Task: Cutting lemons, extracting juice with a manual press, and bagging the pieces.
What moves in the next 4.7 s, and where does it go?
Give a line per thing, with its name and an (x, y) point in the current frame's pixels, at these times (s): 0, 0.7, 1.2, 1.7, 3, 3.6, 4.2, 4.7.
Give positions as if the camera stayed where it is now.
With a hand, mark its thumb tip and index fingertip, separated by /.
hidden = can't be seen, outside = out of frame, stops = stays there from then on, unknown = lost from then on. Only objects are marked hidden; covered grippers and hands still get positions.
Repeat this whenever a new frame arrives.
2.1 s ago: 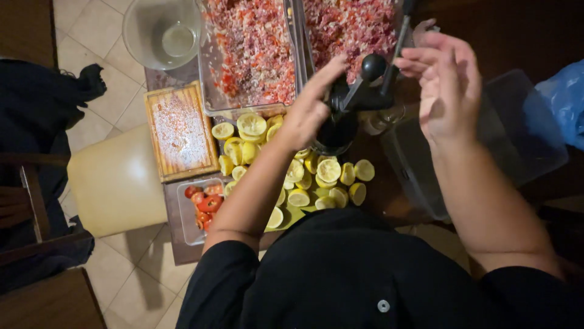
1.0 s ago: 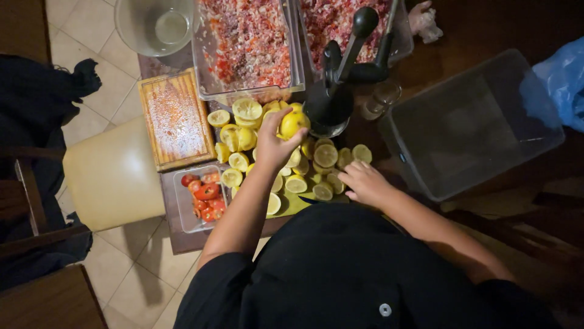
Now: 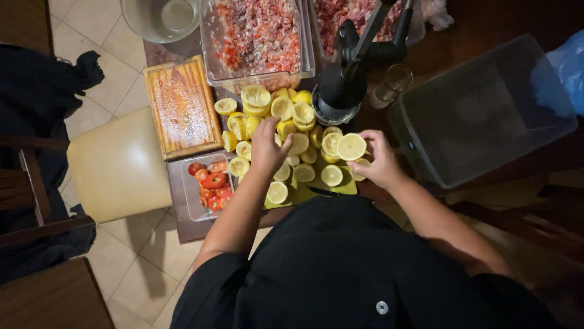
black manual citrus press: (347, 71) (347, 71) (347, 71) (357, 67) (371, 48) (366, 62) (366, 79) (362, 83)
left hand: (290, 136)/(280, 119) (339, 123)/(325, 94) (337, 118)/(321, 84) (381, 79)/(368, 15) (389, 55)/(379, 35) (387, 54)/(376, 39) (391, 61)/(381, 37) (390, 69)/(377, 45)
right hand: (350, 164)/(364, 136) (335, 110)/(361, 73) (359, 102)/(379, 68) (539, 2)/(446, 76) (508, 65)/(462, 101) (433, 95)/(429, 107) (382, 127)/(384, 119) (377, 126)/(384, 140)

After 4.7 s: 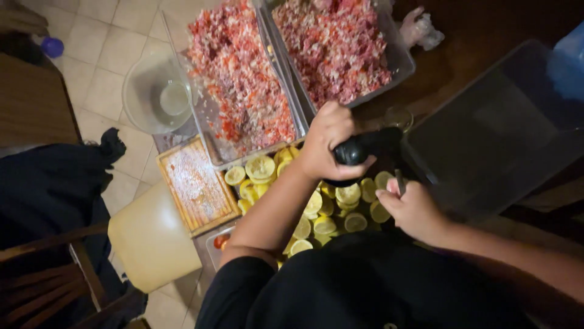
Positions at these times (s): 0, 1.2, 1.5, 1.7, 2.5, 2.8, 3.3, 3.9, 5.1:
black manual citrus press: (356, 153) (353, 151) (355, 156) (354, 155) (352, 148) (351, 149) (350, 157) (349, 150) (341, 138)
left hand: (378, 164)/(358, 139) (373, 155)/(360, 134) (373, 156)/(360, 132) (374, 157)/(363, 132) (375, 157)/(364, 136) (372, 156)/(362, 137) (367, 160)/(356, 145) (370, 161)/(347, 147) (322, 172)/(323, 157)
right hand: (382, 189)/(393, 203) (371, 175)/(379, 186) (368, 177)/(379, 186) (371, 173)/(380, 187) (379, 190)/(388, 197) (380, 199)/(384, 193) (459, 169)/(458, 85) (412, 157)/(390, 187) (420, 138)/(412, 145)

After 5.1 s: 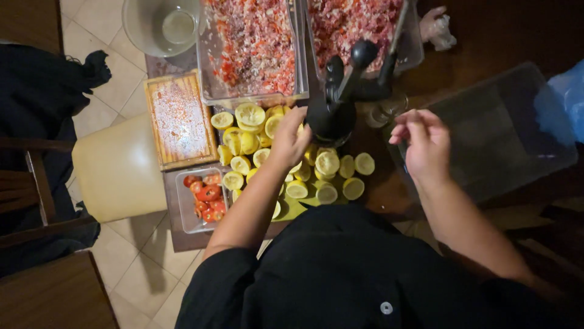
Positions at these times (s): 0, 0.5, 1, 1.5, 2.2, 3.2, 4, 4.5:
lemon half: hidden hidden (270, 144) (249, 143) hidden hidden hidden hidden
lemon half: (352, 188) (352, 188) (350, 190) (347, 188) (339, 137) hidden hidden hidden
left hand: (311, 125)/(315, 111) (328, 134)/(321, 115) (281, 150)/(266, 137) (276, 159)/(265, 148) (323, 162)/(307, 134) (346, 130)/(322, 63) (363, 108)/(353, 82) (362, 105)/(350, 81)
right hand: (410, 112)/(400, 118) (388, 150)/(382, 154) (347, 204)/(358, 179) (345, 202)/(349, 178) (330, 147)/(351, 125) (525, 35)/(440, 14) outside (480, 139)/(416, 138)

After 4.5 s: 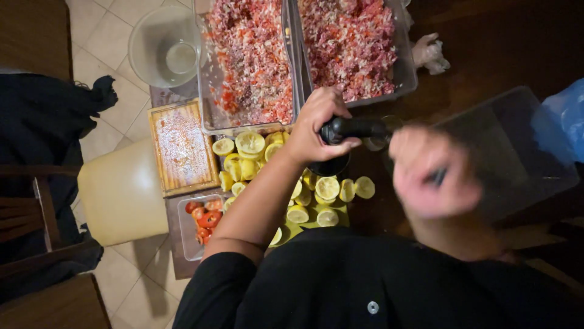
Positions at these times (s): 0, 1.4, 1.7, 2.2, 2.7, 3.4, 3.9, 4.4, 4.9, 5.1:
black manual citrus press: (338, 135) (346, 141) (346, 144) (347, 146) (344, 142) (345, 145) (342, 139) stops
left hand: (361, 144)/(349, 120) (366, 157)/(359, 123) (367, 151)/(353, 124) (372, 147)/(353, 126) (373, 161)/(359, 122) (370, 144)/(356, 122) (367, 146)/(355, 124) stops
right hand: (476, 193)/(414, 182) (357, 181)/(352, 189) (360, 181)/(367, 196) (361, 170)/(366, 180) (351, 166)/(356, 179) (356, 164)/(362, 177) (355, 169)/(362, 179) (354, 170)/(359, 182) (357, 167)/(365, 180) (359, 185)/(364, 196)

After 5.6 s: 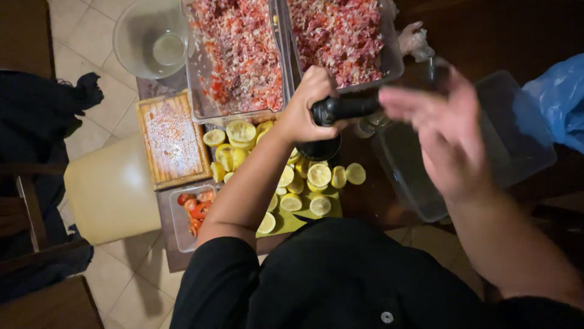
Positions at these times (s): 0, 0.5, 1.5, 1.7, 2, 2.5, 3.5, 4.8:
left hand: (349, 124)/(334, 105) (349, 127)/(330, 105) (298, 131)/(294, 115) (326, 149)/(311, 126) (326, 150)/(303, 121) (279, 153)/(263, 133) (274, 167)/(264, 148) (328, 129)/(310, 73)
right hand: (428, 131)/(437, 74) (387, 115)/(369, 121) (412, 120)/(403, 119) (382, 147)/(377, 146) (369, 160)/(365, 160) (335, 198)/(337, 189) (321, 210)/(328, 184) (499, 30)/(418, 3)

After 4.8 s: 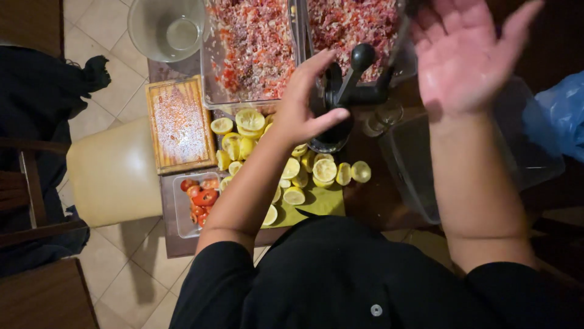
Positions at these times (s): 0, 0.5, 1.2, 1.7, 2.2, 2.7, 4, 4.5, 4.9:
black manual citrus press: (343, 102) (340, 107) (340, 104) (343, 110) (343, 108) (349, 114) (347, 128) stops
left hand: (347, 114)/(333, 56) (362, 111)/(357, 74) (362, 106)/(347, 86) (369, 112)/(353, 92) (365, 118)/(353, 87) (368, 104)/(360, 84) (362, 113)/(355, 88) (366, 110)/(355, 89) (369, 110)/(356, 89)
right hand: (538, 13)/outside (401, 57)/(360, 69) (467, 14)/(442, 51) (432, 184)/(404, 192) (386, 173)/(394, 114) (382, 169)/(378, 139) (357, 165)/(368, 173) stops

